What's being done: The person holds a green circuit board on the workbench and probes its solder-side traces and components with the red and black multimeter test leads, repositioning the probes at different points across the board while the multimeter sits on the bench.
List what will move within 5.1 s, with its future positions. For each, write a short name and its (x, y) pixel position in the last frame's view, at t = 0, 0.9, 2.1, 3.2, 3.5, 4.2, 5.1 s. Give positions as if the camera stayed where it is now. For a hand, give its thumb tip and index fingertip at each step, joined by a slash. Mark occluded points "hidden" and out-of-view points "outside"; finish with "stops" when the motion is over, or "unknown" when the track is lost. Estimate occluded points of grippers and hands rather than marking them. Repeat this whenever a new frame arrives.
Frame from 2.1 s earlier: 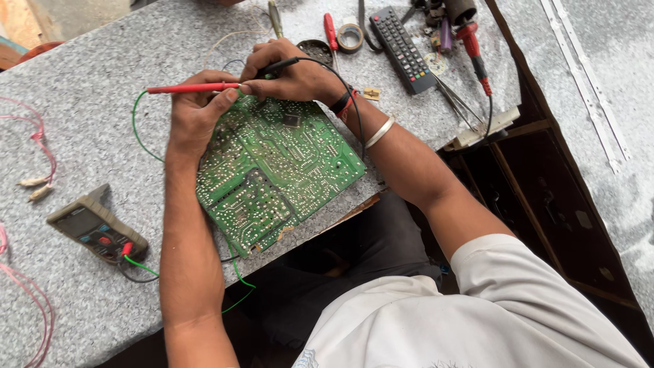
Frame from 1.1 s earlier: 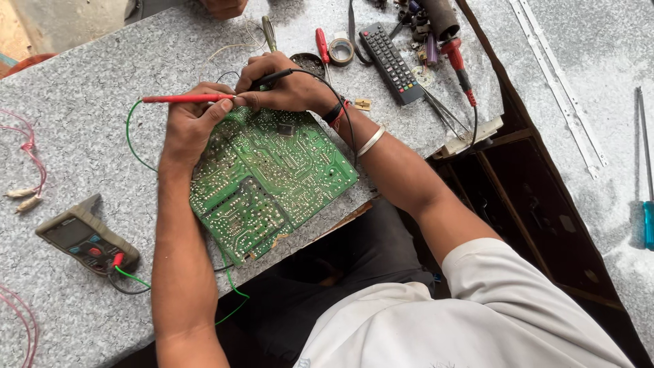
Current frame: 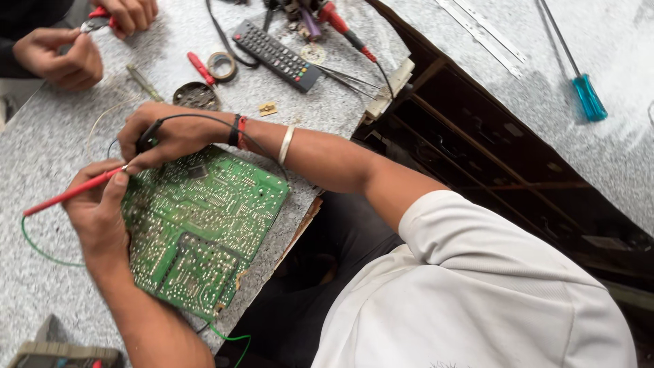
red multimeter probe: (75, 190) (76, 194) (58, 193) (70, 191) stops
black multimeter probe: (146, 137) (142, 135) (130, 126) stops
left hand: (124, 175)/(119, 170) (123, 176)/(113, 173) (97, 169)/(99, 158) (111, 168)/(113, 161) stops
right hand: (130, 177)/(134, 166) (132, 172)/(135, 163) (115, 166)/(116, 157) (121, 168)/(125, 159) (118, 167)/(119, 157) (126, 163)/(123, 155) (124, 163)/(122, 152)

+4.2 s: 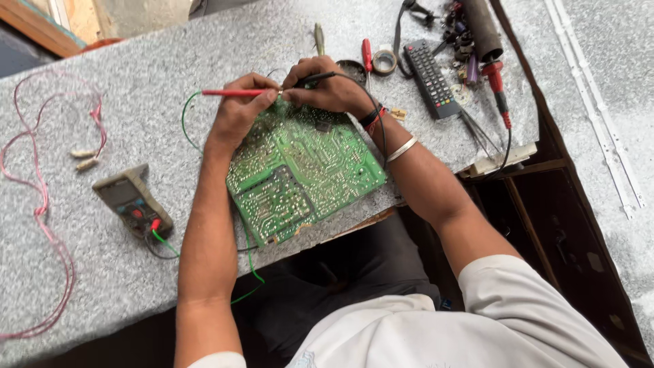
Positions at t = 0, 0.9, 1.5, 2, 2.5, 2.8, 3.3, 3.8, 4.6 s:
red multimeter probe: (238, 93) (239, 92) (239, 90) (238, 89) (240, 84) (237, 77) (237, 71) stops
black multimeter probe: (312, 79) (311, 76) (309, 75) (311, 75) (311, 70) (312, 64) (322, 47) (318, 36) (318, 47)
left hand: (274, 93)/(277, 90) (275, 94)/(277, 90) (274, 91)/(276, 88) (276, 92)/(276, 88) (276, 86)/(274, 83) (271, 79)/(271, 78) (273, 73)/(272, 76) (276, 72)/(280, 62) (272, 71)/(280, 69)
right hand: (287, 99)/(287, 92) (286, 98)/(287, 90) (286, 96)/(288, 87) (285, 96)/(290, 87) (289, 92)/(291, 84) (288, 81)/(292, 78) (297, 34)/(281, 48) (319, 14)/(285, 27) (294, 44)/(285, 36)

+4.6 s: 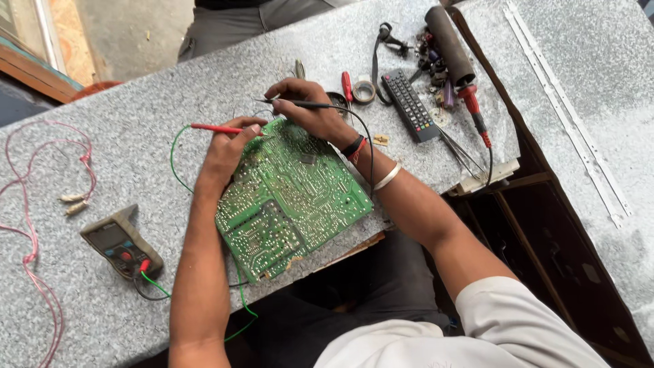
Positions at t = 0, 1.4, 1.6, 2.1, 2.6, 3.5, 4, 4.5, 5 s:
black multimeter probe: (299, 103) (297, 106) (297, 106) (314, 83) (310, 82) (321, 85) (329, 83) (325, 83) (314, 95)
right hand: (276, 104)/(267, 96) (278, 114)/(271, 108) (278, 113)/(271, 108) (296, 78)/(283, 77) (295, 75)/(282, 77) (307, 78)/(315, 87) (311, 79)/(316, 87) (303, 86)/(311, 99) (295, 118)/(298, 127)

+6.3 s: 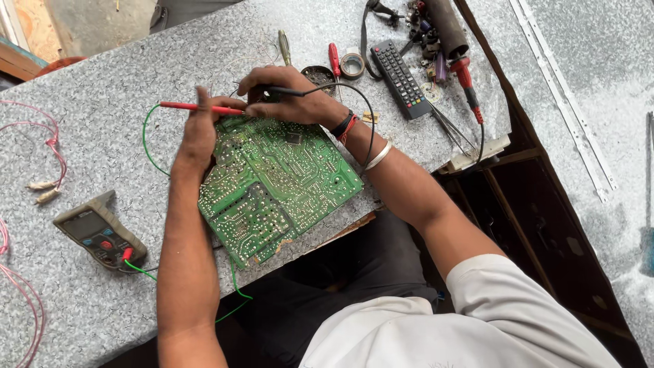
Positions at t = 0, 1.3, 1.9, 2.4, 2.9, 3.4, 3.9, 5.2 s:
left hand: (196, 87)/(244, 106) (222, 101)/(237, 113) (215, 100)/(238, 112) (214, 94)/(237, 109) (218, 107)/(234, 111) (218, 111)/(232, 109) (216, 113)/(227, 110) (235, 104)/(241, 111)
right hand: (249, 115)/(242, 93) (251, 112)/(245, 94) (263, 111)/(253, 103) (263, 112)/(256, 106) (258, 115)/(256, 108) (258, 119)/(255, 111) (260, 120)/(257, 113) (261, 113)/(258, 105)

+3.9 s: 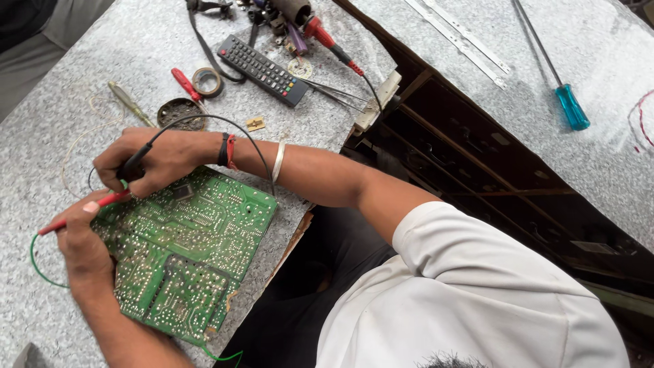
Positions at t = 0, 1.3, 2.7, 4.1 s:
left hand: (89, 208)/(105, 194) (104, 188)/(120, 187) (108, 196)/(119, 189) (109, 193)/(121, 188)
right hand: (135, 195)/(126, 189) (132, 186)/(123, 181) stops

